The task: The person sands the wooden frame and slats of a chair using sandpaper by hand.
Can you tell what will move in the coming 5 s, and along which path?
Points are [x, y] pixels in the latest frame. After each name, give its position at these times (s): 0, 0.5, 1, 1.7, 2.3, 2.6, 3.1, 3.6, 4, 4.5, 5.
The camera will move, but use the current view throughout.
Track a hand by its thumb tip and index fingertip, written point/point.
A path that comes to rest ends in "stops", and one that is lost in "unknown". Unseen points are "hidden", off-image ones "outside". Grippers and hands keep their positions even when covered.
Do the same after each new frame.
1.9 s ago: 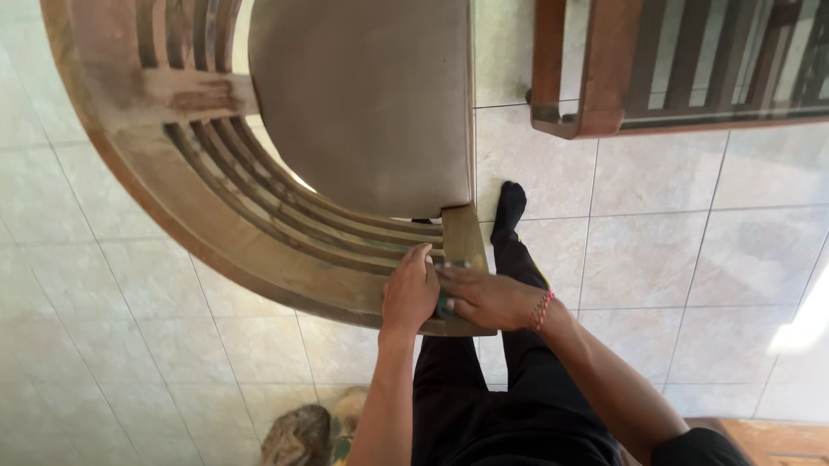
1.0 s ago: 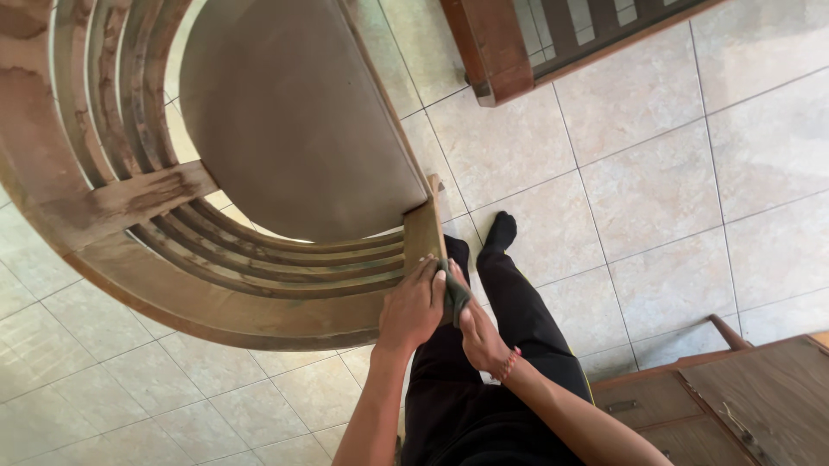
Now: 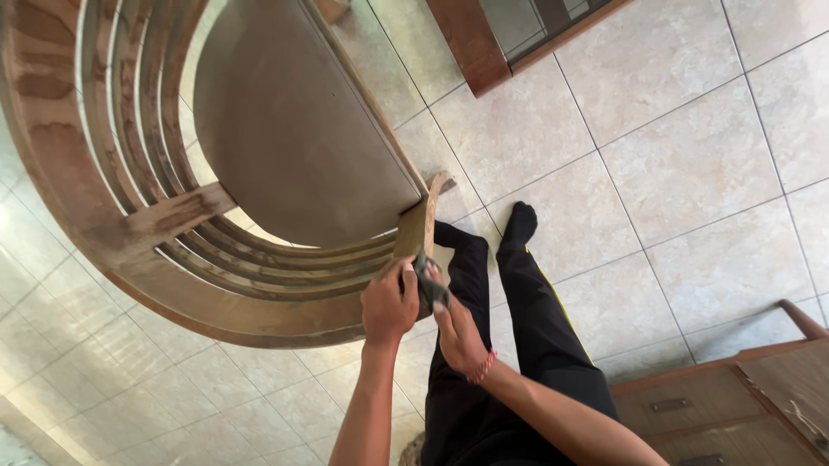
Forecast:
dark green folded sandpaper: [431, 285] [432, 285] [439, 290] [453, 286] [450, 283] [443, 272] [441, 267] [434, 258] [437, 255] [441, 246] [441, 256]
left hand: [407, 264]/[415, 255] [410, 261]/[418, 257] [413, 262]/[425, 259] [438, 268]/[440, 282] [442, 276]/[450, 265] [438, 275]/[445, 259] [433, 269]/[429, 258] [430, 264]/[431, 254] [429, 263]/[425, 255] [432, 259]/[429, 252] [425, 252]/[430, 250]
right hand: [437, 302]/[429, 273] [438, 311]/[428, 277] [445, 317]/[432, 283] [461, 305]/[449, 276] [458, 305]/[445, 277] [448, 288]/[439, 265] [446, 281]/[439, 267] [440, 270]/[436, 281] [441, 264]/[439, 258] [446, 252]/[443, 250] [445, 270]/[440, 269]

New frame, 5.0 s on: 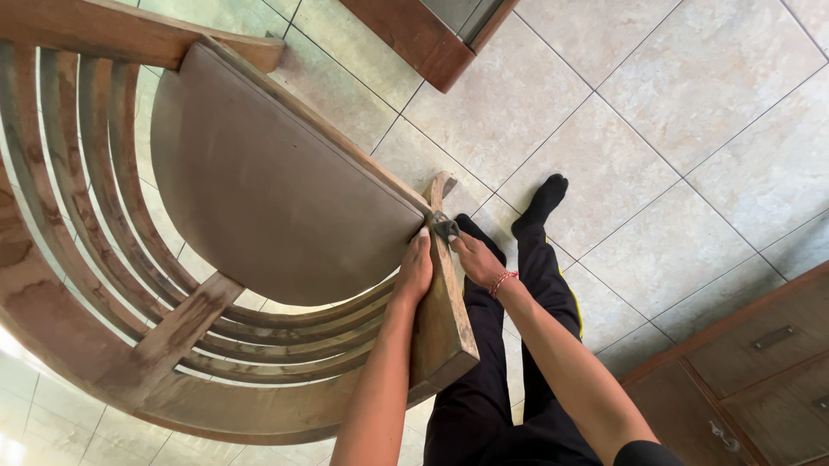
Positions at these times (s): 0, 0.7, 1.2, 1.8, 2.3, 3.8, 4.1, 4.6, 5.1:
dark green folded sandpaper: [444, 228] [452, 243] [449, 257] [460, 265] [455, 267] [444, 262] [454, 244] [442, 299] [431, 276]
left hand: [423, 231]/[430, 226] [432, 226]/[429, 216] [432, 255]/[432, 233] [436, 261]/[435, 235] [433, 279]/[426, 244] [439, 307]/[429, 284] [442, 301]/[435, 286] [410, 319]/[406, 311] [401, 318]/[398, 312]
right hand: [453, 240]/[449, 240] [459, 257]/[449, 241] [462, 276]/[446, 257] [475, 275]/[452, 260] [468, 286]/[450, 261] [469, 277]/[441, 267] [466, 254]/[447, 245] [454, 314]/[437, 295] [446, 301]/[430, 276]

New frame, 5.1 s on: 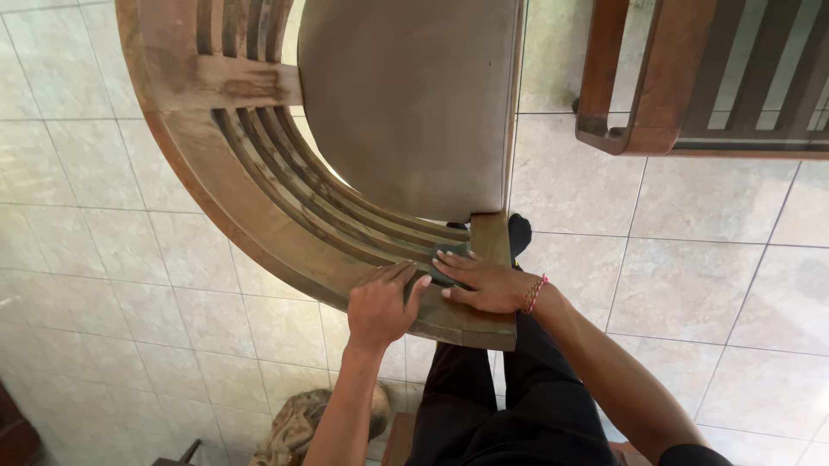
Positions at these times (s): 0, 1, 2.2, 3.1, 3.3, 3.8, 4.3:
dark green folded sandpaper: [448, 264] [466, 260] [453, 263] [468, 239] [448, 250] [448, 253] [461, 236]
left hand: [427, 277]/[412, 267] [445, 274]/[431, 250] [435, 269]/[433, 244] stops
right hand: [450, 294]/[440, 261] [468, 278]/[456, 254] [450, 287]/[447, 255] [463, 257]/[465, 231] [446, 275]/[443, 244] [449, 275]/[448, 244] [461, 253]/[459, 227]

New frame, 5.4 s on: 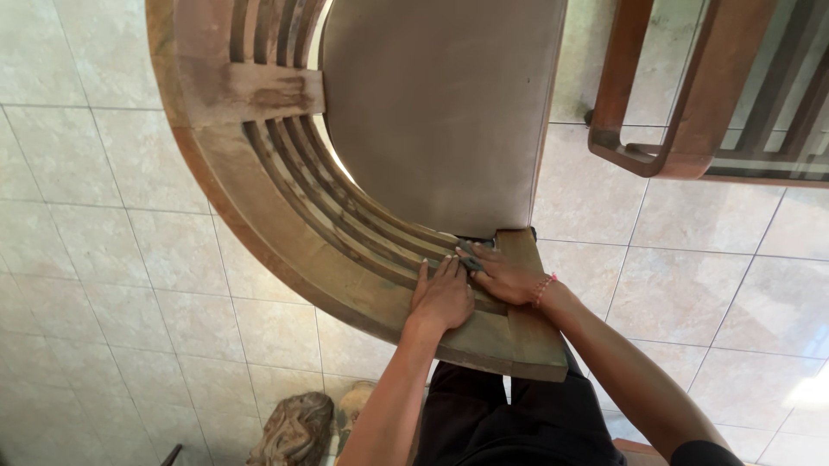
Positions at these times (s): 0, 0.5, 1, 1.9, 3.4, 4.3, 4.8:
dark green folded sandpaper: [470, 259] [466, 265] [458, 259] [456, 270] [449, 266] [486, 267] [465, 280]
left hand: [466, 291]/[460, 265] [451, 288]/[444, 263] [434, 286]/[423, 262] [429, 286]/[421, 258] [447, 279]/[430, 256] [445, 278]/[436, 252] [452, 284]/[440, 254]
right hand: [474, 275]/[462, 248] [479, 283]/[459, 260] [460, 279]/[453, 248] [453, 287]/[446, 257] [455, 281]/[438, 253] [490, 281]/[474, 253] [469, 293]/[452, 265]

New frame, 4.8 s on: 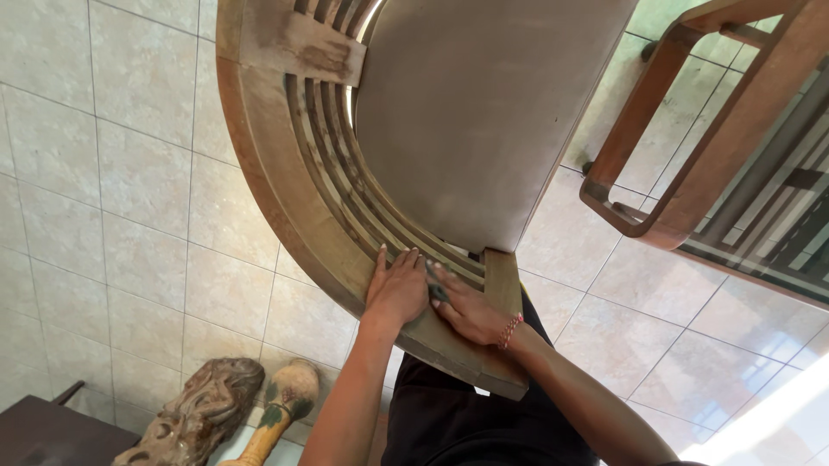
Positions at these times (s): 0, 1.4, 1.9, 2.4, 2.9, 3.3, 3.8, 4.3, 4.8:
dark green folded sandpaper: [437, 289] [440, 285] [447, 256] [441, 269] [465, 276] [448, 271] [459, 270] [442, 277] [462, 295]
right hand: [437, 303]/[428, 271] [438, 304]/[433, 271] [446, 268]/[455, 239] [444, 284]/[440, 255] [459, 289]/[466, 265] [448, 286]/[447, 259] [455, 286]/[458, 263] [448, 294]/[445, 270] [457, 314]/[463, 281]

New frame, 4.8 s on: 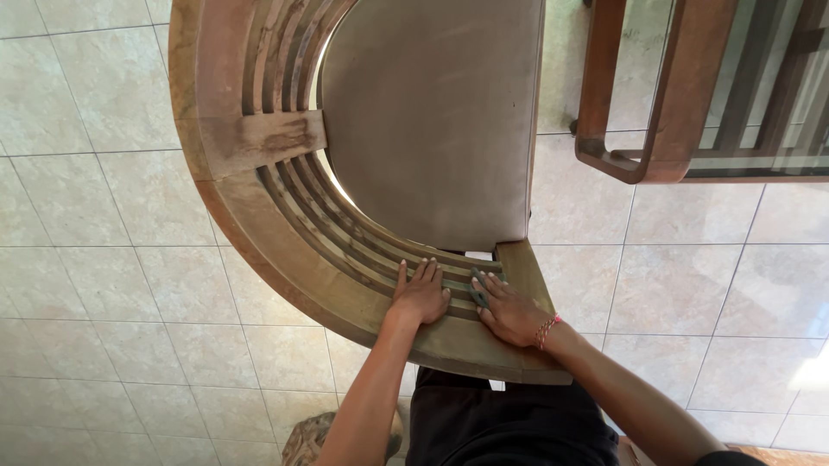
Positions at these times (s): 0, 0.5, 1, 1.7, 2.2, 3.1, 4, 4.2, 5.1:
dark green folded sandpaper: [478, 291] [465, 297] [447, 287] [468, 293] [447, 278] [418, 273] [409, 274] [402, 266] [420, 221]
left hand: [446, 289]/[437, 265] [446, 294]/[436, 270] [421, 288]/[410, 264] [421, 288]/[410, 262] [425, 290]/[416, 265] [398, 280]/[393, 255] [392, 274]/[385, 247] [390, 275]/[386, 247] [388, 268]/[387, 239]
right hand: [479, 310]/[475, 278] [469, 315]/[460, 289] [447, 301]/[444, 273] [468, 311]/[466, 284] [448, 295]/[443, 265] [423, 289]/[418, 257] [419, 290]/[408, 256] [412, 282]/[398, 251] [423, 241]/[430, 210]

